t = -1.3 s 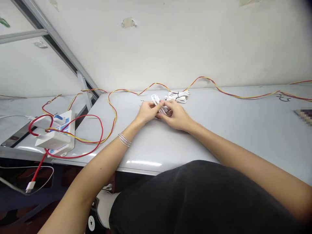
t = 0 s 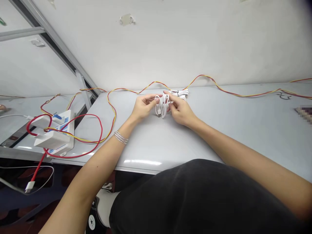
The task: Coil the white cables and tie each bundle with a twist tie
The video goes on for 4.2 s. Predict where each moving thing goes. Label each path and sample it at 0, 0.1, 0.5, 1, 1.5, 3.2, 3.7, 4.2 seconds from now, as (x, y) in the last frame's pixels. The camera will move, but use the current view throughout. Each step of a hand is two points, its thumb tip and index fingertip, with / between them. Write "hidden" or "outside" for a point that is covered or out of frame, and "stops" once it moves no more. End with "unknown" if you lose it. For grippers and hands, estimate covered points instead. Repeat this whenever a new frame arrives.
left hand: (163, 100)/(163, 97) (164, 102)/(164, 98) (165, 102)/(160, 101) (159, 92)/(154, 96) (166, 102)/(161, 101) (167, 103)/(161, 101) stops
right hand: (166, 104)/(161, 93) (166, 105)/(161, 91) (164, 100)/(160, 94) (172, 94)/(169, 93) (166, 99)/(161, 97) unknown

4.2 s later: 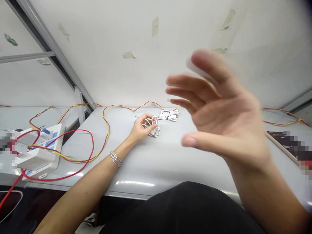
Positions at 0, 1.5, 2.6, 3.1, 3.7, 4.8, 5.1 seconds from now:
white coiled cable: (153, 127) (155, 124) (156, 125) (157, 124) (159, 124) stops
left hand: (160, 124)/(154, 121) (161, 126)/(156, 117) (154, 128)/(154, 117) (157, 127)/(152, 116) (155, 121)/(153, 119) (154, 117)/(155, 118) (157, 120)/(158, 118)
right hand: (172, 128)/(185, 60) (158, 123)/(157, 116) (164, 118)/(160, 114) (159, 122)/(160, 116) (159, 122)/(160, 120) (157, 126)/(160, 124) (157, 126)/(161, 125)

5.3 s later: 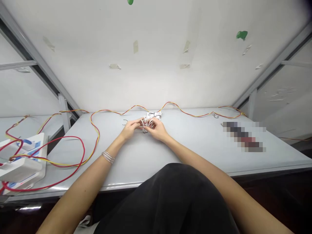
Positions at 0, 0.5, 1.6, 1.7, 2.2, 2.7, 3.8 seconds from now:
left hand: (144, 123)/(147, 120) (146, 123)/(145, 118) (147, 125)/(146, 120) (147, 125)/(145, 121) (147, 124)/(145, 121) (147, 124)/(145, 121) (150, 129)/(149, 118)
right hand: (143, 127)/(147, 126) (143, 127)/(146, 125) (143, 126)/(147, 127) (143, 126)/(147, 127) (144, 127)/(146, 127) (144, 126)/(146, 127) (144, 133)/(142, 124)

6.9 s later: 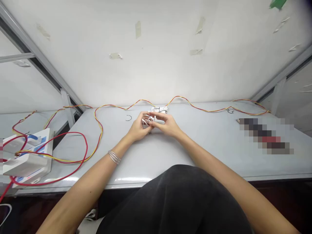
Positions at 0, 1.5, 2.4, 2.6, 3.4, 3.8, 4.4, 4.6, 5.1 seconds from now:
left hand: (155, 126)/(151, 116) (151, 122)/(153, 115) (149, 122)/(151, 118) (152, 122)/(152, 121) (152, 124)/(152, 123) (152, 121)/(152, 121) (151, 119)/(150, 118) (151, 122)/(150, 118) (148, 118)/(150, 115)
right hand: (149, 124)/(147, 115) (152, 121)/(150, 113) (155, 117)/(150, 116) (154, 120)/(149, 118) (156, 118)/(152, 119) (155, 120)/(152, 119) (156, 121)/(153, 117) (156, 123)/(153, 116) (154, 123)/(150, 112)

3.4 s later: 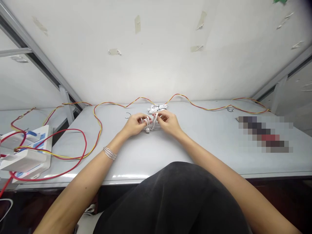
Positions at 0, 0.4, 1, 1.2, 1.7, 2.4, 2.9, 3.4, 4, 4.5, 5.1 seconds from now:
left hand: (151, 121)/(151, 121) (151, 119)/(151, 119) (150, 117)/(149, 115) (150, 119)/(150, 116) (147, 115)/(149, 112) (149, 117)/(148, 112) (153, 120)/(152, 115) (152, 120)/(154, 115) (155, 122)/(155, 115) (154, 121)/(154, 117) (150, 119)/(153, 116)
right hand: (155, 116)/(152, 116) (154, 117)/(151, 117) (155, 119)/(152, 115) (155, 121)/(152, 114) (153, 120)/(150, 110) (155, 117)/(151, 107) (154, 119)/(150, 109) (155, 117)/(151, 108) (152, 119)/(148, 110) (151, 120)/(148, 110) (151, 121)/(148, 114)

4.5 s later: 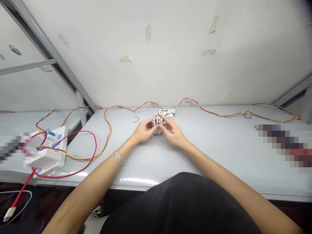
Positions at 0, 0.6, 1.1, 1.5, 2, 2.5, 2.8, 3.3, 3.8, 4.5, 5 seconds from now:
right hand: (159, 125)/(156, 114) (158, 126)/(155, 119) (160, 126)/(156, 120) (160, 126)/(156, 120) (159, 126)/(156, 122) (159, 125)/(156, 120) (159, 125)/(156, 119) (159, 128)/(155, 120) (160, 127)/(159, 118) (161, 123)/(162, 124) (161, 123)/(164, 124)

